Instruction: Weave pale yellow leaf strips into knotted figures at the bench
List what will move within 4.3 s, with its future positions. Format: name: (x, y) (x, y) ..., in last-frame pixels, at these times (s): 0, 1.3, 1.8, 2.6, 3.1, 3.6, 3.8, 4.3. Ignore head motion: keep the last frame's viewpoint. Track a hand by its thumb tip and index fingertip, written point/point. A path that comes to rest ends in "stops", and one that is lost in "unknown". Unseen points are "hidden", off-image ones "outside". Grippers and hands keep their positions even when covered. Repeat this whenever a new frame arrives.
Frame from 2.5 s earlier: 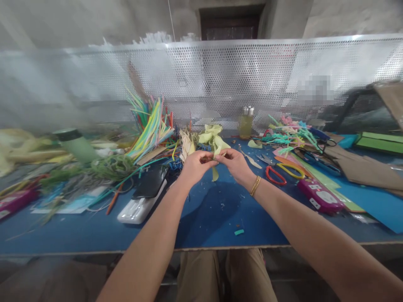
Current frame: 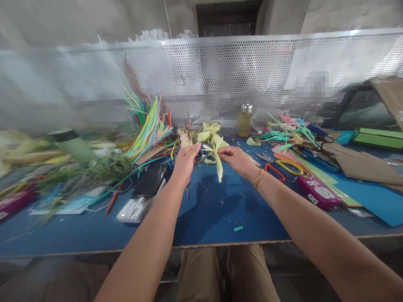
knotted pale yellow leaf strips: (215, 155) (214, 160) (214, 167) (217, 163) (214, 160) (216, 157) stops
left hand: (203, 145)/(203, 147) (217, 158)/(217, 162) (220, 169)/(216, 172) (222, 162)/(215, 164) (217, 155)/(211, 159) (216, 153)/(214, 154) (219, 157)/(216, 156) (216, 157)/(214, 160)
right hand: (216, 157)/(215, 156) (219, 150)/(222, 156) (212, 162)/(213, 159) (216, 149)/(223, 157) (219, 150)/(218, 144) (217, 149)/(218, 151) (218, 149)/(220, 154) (224, 146)/(224, 153)

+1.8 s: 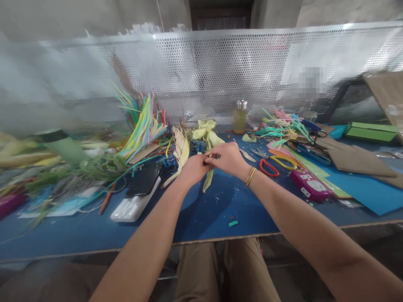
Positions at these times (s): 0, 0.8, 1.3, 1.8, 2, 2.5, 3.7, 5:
knotted pale yellow leaf strips: (209, 164) (212, 160) (208, 157) (211, 154) (212, 154) (213, 153) (211, 159) (208, 164)
left hand: (216, 166)/(212, 169) (217, 159)/(210, 162) (211, 152)/(205, 156) (210, 150)/(209, 151) (214, 154)/(211, 153) (211, 154)/(209, 157) (216, 156)/(213, 159) (210, 162)/(203, 163)
right hand: (207, 159)/(207, 156) (211, 146)/(217, 154) (214, 147)/(212, 141) (212, 146)/(213, 148) (213, 146)/(215, 150) (219, 143)/(219, 150) (212, 148)/(218, 156) (212, 159)/(214, 164)

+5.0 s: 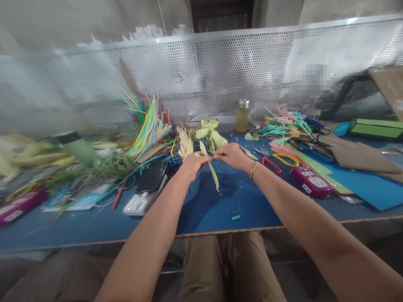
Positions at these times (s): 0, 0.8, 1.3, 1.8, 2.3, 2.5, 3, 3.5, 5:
knotted pale yellow leaf strips: (210, 162) (216, 159) (217, 158) (216, 156) (217, 156) (217, 155) (218, 158) (214, 151) (215, 150)
left hand: (212, 159)/(206, 161) (213, 159)/(210, 161) (217, 155)/(214, 144) (216, 155)/(215, 150) (217, 154)/(218, 155) (217, 155)/(216, 156) (216, 157)/(214, 158) (213, 152)/(212, 148) (213, 156)/(212, 148)
right hand: (214, 157)/(216, 161) (210, 161)/(210, 154) (217, 152)/(216, 153) (217, 152)/(216, 153) (214, 151)/(216, 152) (213, 149)/(216, 152) (214, 151)/(215, 155) (222, 138)/(220, 140) (221, 148)/(218, 146)

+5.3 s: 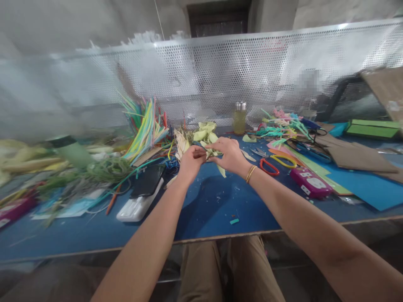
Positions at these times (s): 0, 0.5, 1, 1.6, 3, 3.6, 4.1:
left hand: (210, 157)/(205, 152) (216, 157)/(213, 158) (214, 159)/(211, 161) (212, 155)/(207, 156) (213, 158)/(211, 161) (213, 156)/(210, 161) (213, 154)/(212, 156)
right hand: (210, 156)/(208, 150) (211, 152)/(213, 155) (212, 152)/(212, 156) (215, 152)/(210, 146) (215, 156)/(219, 160) (216, 153)/(217, 154) (210, 153)/(212, 153)

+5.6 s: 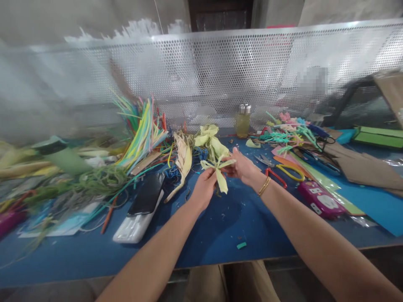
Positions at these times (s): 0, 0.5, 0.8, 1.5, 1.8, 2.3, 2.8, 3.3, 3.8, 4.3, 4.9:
knotted pale yellow leaf strips: (217, 169) (208, 166) (215, 168) (215, 163) (214, 163) (219, 162) (216, 161) (216, 161) (213, 161) stops
left hand: (224, 170)/(223, 175) (214, 165)/(213, 177) (216, 168)/(214, 175) (213, 165)/(214, 175) (213, 166)/(213, 177) (218, 167)/(222, 170) (220, 168)/(218, 168) (221, 170)/(220, 168) (220, 169)/(218, 168) (218, 169)/(214, 167) (218, 168)/(211, 168)
right hand: (232, 150)/(224, 161) (225, 171)/(224, 165) (219, 176)/(215, 170) (215, 174)/(213, 174) (217, 175)/(214, 175) (218, 161)/(217, 167) (217, 167)/(217, 168) (215, 164)/(213, 168) (217, 163)/(218, 160) (218, 163)/(218, 162) (216, 170)/(213, 162)

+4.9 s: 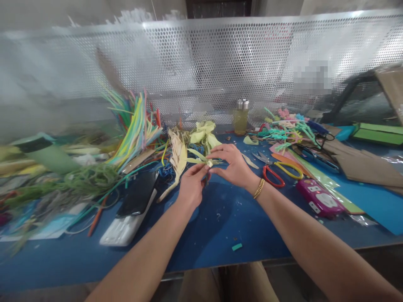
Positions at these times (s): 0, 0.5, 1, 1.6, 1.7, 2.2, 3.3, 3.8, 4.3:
knotted pale yellow leaf strips: (207, 161) (211, 161) (217, 163) (214, 162) (215, 162) (205, 161) (205, 163) stops
left hand: (213, 167)/(206, 166) (218, 170)/(214, 169) (221, 172)/(222, 172) (215, 167)/(218, 170) (217, 166)/(218, 170) (213, 165)/(209, 170) (215, 166)/(208, 174) (207, 163)/(213, 169) (211, 167)/(212, 169)
right hand: (210, 168)/(208, 160) (212, 162)/(219, 159) (218, 160)/(221, 160) (217, 162)/(222, 161) (215, 163)/(220, 161) (211, 168)/(216, 177) (216, 173)/(222, 177) stops

